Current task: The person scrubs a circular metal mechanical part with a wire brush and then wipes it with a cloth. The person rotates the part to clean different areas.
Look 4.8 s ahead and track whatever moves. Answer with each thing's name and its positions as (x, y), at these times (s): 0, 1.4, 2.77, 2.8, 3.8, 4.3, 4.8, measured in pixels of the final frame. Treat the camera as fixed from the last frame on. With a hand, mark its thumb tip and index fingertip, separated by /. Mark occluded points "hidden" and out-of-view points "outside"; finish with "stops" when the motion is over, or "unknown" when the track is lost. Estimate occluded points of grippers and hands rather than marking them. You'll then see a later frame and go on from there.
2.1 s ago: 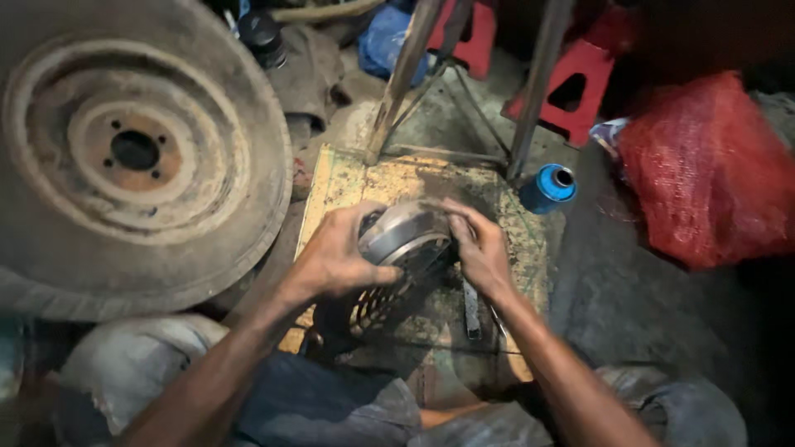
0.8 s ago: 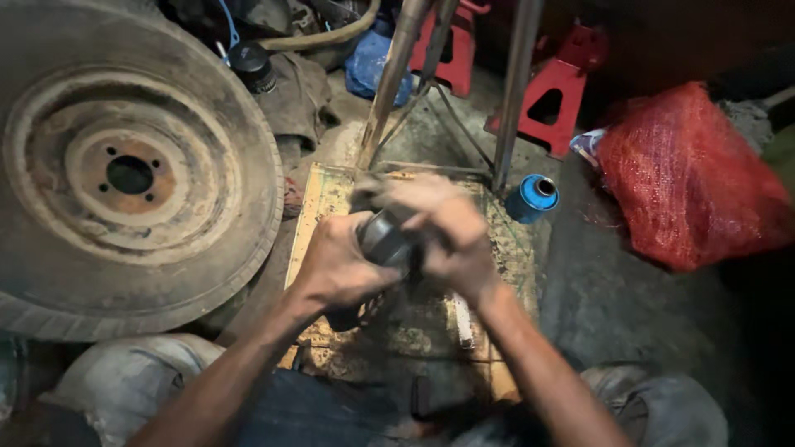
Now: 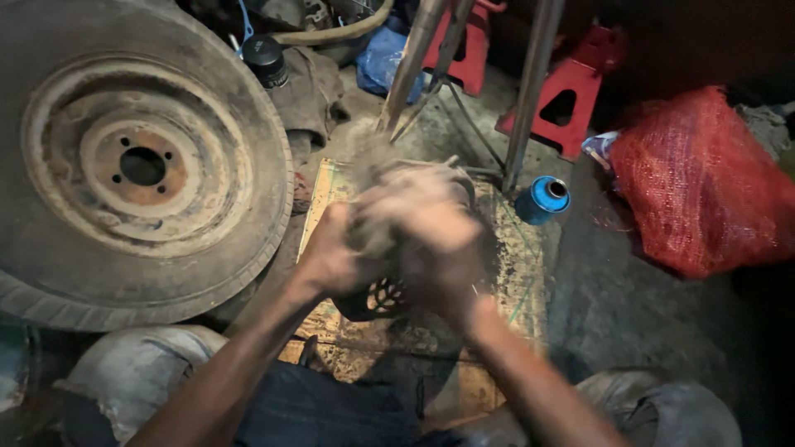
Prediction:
round black fan cover with grille: (388, 267) (407, 259) (397, 255) (408, 246) (406, 237) (408, 255) (378, 268)
dirty grey rag: (385, 199) (454, 222) (422, 199) (439, 208) (456, 179) (462, 172) (414, 186)
left hand: (393, 265)/(397, 230) (422, 272)/(411, 216) (411, 255)/(410, 241) (413, 262)/(408, 246) (424, 266)/(431, 252) (429, 275)/(435, 237) (396, 262)/(395, 234)
right hand: (394, 231)/(374, 216) (468, 211)/(456, 208) (432, 203)/(438, 194) (441, 193)/(447, 186) (460, 177)/(473, 171) (466, 171)/(477, 166) (402, 230)/(397, 195)

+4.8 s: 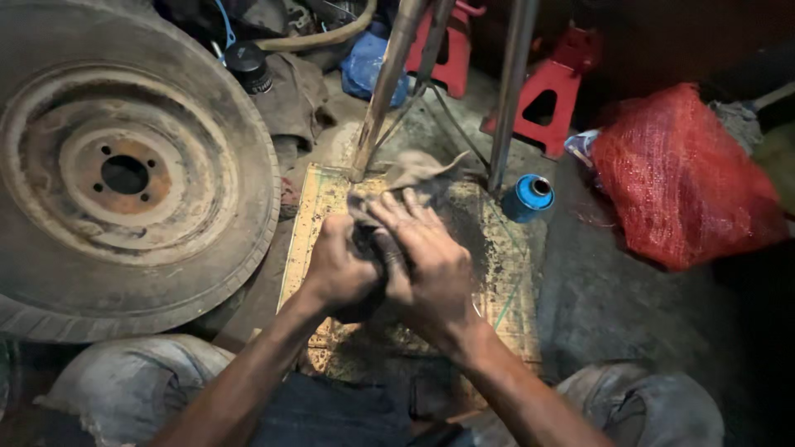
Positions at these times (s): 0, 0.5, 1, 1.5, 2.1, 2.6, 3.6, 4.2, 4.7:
round black fan cover with grille: (370, 267) (388, 262) (389, 269) (389, 280) (382, 252) (380, 267) (380, 268) (376, 274) (377, 280)
dirty grey rag: (404, 184) (435, 194) (480, 200) (434, 238) (414, 232) (447, 247) (417, 195) (401, 208) (365, 218)
left hand: (389, 260)/(386, 233) (403, 282)/(402, 241) (368, 283)/(386, 246) (385, 292)/(389, 198) (376, 266)/(374, 207) (385, 282)/(368, 237) (396, 262)/(370, 215) (385, 245)/(347, 206) (384, 254)/(352, 209)
right hand: (393, 227)/(387, 193) (452, 189)/(437, 177) (470, 197)/(461, 188) (429, 199)/(431, 197) (410, 236)/(402, 205) (444, 230)/(433, 209) (408, 252)/(389, 217) (423, 260)/(391, 230) (382, 240)/(365, 210)

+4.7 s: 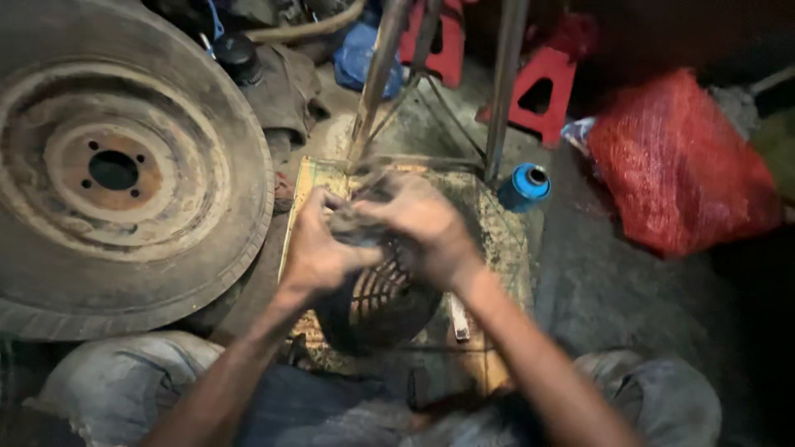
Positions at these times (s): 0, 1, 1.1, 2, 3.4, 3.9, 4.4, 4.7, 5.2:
round black fan cover with grille: (379, 276) (389, 262) (383, 285) (362, 313) (361, 308) (361, 306) (365, 306) (361, 317) (365, 316)
dirty grey rag: (366, 214) (462, 198) (441, 208) (436, 230) (373, 244) (415, 223) (424, 231) (371, 229) (379, 236)
left hand: (385, 249)/(353, 205) (352, 247)/(323, 199) (361, 268)/(329, 187) (373, 299)/(346, 237) (372, 282)/(333, 230) (372, 282)/(336, 234) (376, 284)/(338, 233) (372, 286)/(346, 229) (380, 282)/(348, 233)
right hand: (384, 236)/(367, 206) (455, 192)/(449, 184) (438, 205)/(432, 196) (425, 229)/(426, 207) (404, 276)/(382, 238) (435, 241)/(415, 210) (434, 248)/(418, 222) (373, 269)/(356, 244) (397, 256)/(381, 232)

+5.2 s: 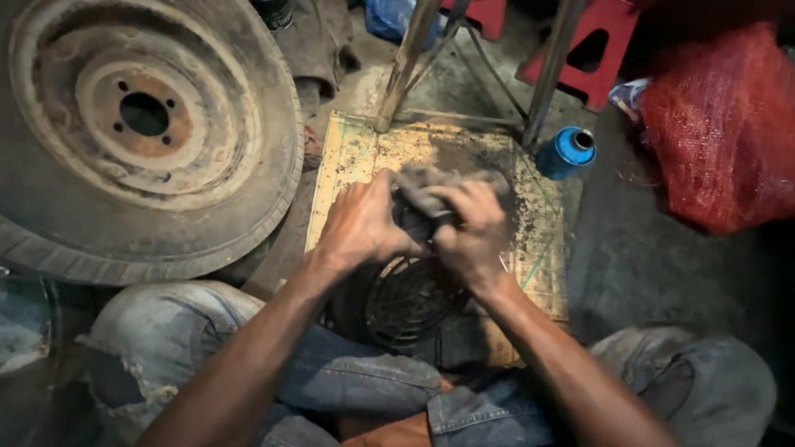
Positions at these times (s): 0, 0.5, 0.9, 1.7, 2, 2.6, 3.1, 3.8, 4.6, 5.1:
round black fan cover with grille: (404, 279) (410, 275) (394, 265) (397, 258) (409, 213) (421, 195) (399, 213) (424, 302) (442, 303) (445, 303)
dirty grey rag: (425, 199) (444, 206) (463, 232) (475, 253) (521, 222) (525, 194) (417, 134) (416, 253) (444, 307) (422, 357)
left hand: (421, 246)/(390, 193) (424, 252)/(391, 193) (406, 234)/(367, 176) (408, 226)/(377, 168) (377, 182)/(361, 150) (412, 181)/(351, 118) (375, 158)/(396, 149) (409, 210)/(425, 222) (415, 229)/(439, 245) (424, 231)/(442, 248)
right hand: (442, 221)/(428, 194) (462, 219)/(451, 195) (458, 231)/(469, 227) (470, 247)/(478, 236) (524, 206)/(509, 211) (531, 155)/(503, 171) (409, 118)/(402, 119) (416, 231)/(423, 228) (447, 310)/(434, 290) (445, 380)/(415, 359)

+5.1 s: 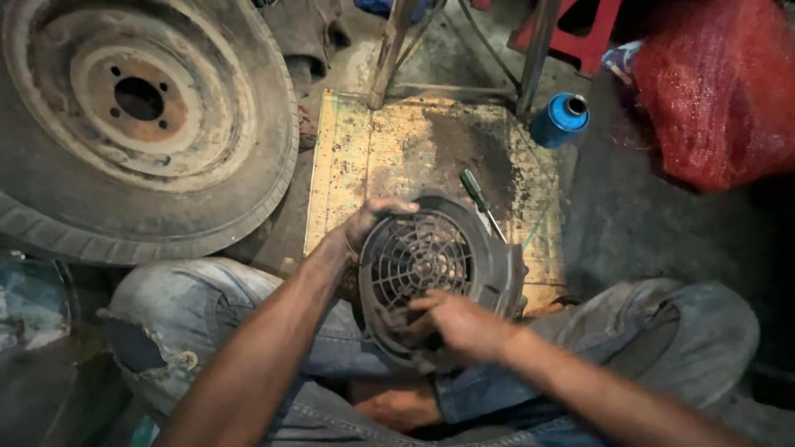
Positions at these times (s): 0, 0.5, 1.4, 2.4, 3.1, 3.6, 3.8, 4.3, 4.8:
round black fan cover with grille: (435, 276) (434, 275) (368, 252) (382, 229) (451, 187) (397, 154) (379, 158) (404, 161) (416, 189)
dirty grey rag: (416, 329) (370, 300) (426, 289) (408, 270) (368, 217) (337, 174) (379, 229) (358, 195) (395, 168)
left hand: (410, 207)/(429, 223) (401, 207)/(431, 219) (379, 163)/(391, 174) (345, 109)/(385, 158) (413, 248)/(427, 171) (330, 146)/(366, 136) (313, 143)/(346, 138) (333, 142)/(371, 147) (350, 158)/(386, 153)
right hand: (439, 349)/(409, 332) (377, 311)/(360, 285) (419, 302)/(416, 278) (417, 285)/(404, 265) (397, 225)/(390, 210) (345, 203)/(341, 166) (404, 263)/(374, 236) (375, 245)/(346, 214) (395, 170)/(408, 121)

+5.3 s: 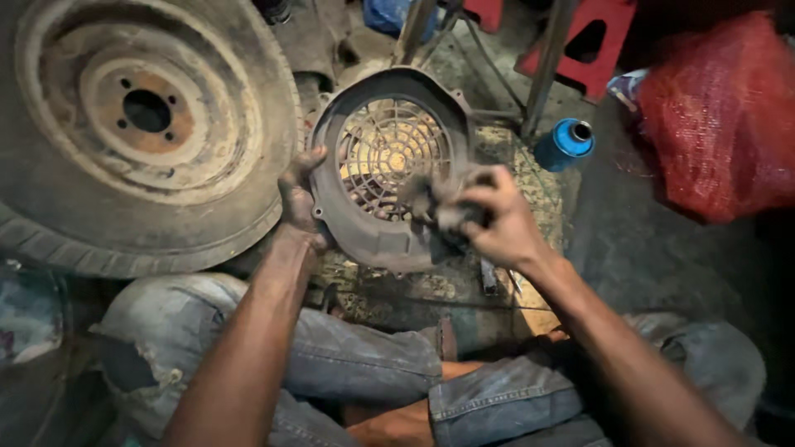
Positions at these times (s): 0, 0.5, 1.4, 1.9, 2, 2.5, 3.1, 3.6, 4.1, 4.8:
round black fan cover with grille: (389, 168) (412, 156) (411, 161) (414, 179) (421, 185) (401, 175) (401, 172) (399, 148) (403, 156) (388, 171)
dirty grey rag: (445, 205) (382, 223) (464, 196) (454, 224) (469, 155) (456, 211) (423, 235) (419, 255) (383, 220) (463, 178)
left hand: (320, 148)/(354, 146) (336, 145)/(382, 169) (336, 127)/(379, 127) (349, 156)/(386, 149) (360, 164)/(395, 155) (343, 169)/(391, 167) (337, 184)/(364, 175) (324, 178)/(352, 158) (345, 173)/(360, 183) (337, 177)/(351, 177)
right hand: (461, 231)/(450, 203) (375, 241)/(372, 215) (465, 206)/(450, 190) (469, 226)/(443, 218) (481, 167)/(473, 139) (468, 216)/(448, 206) (437, 245)/(439, 214) (447, 271)/(425, 253) (376, 253)/(365, 210) (473, 160)/(475, 155)

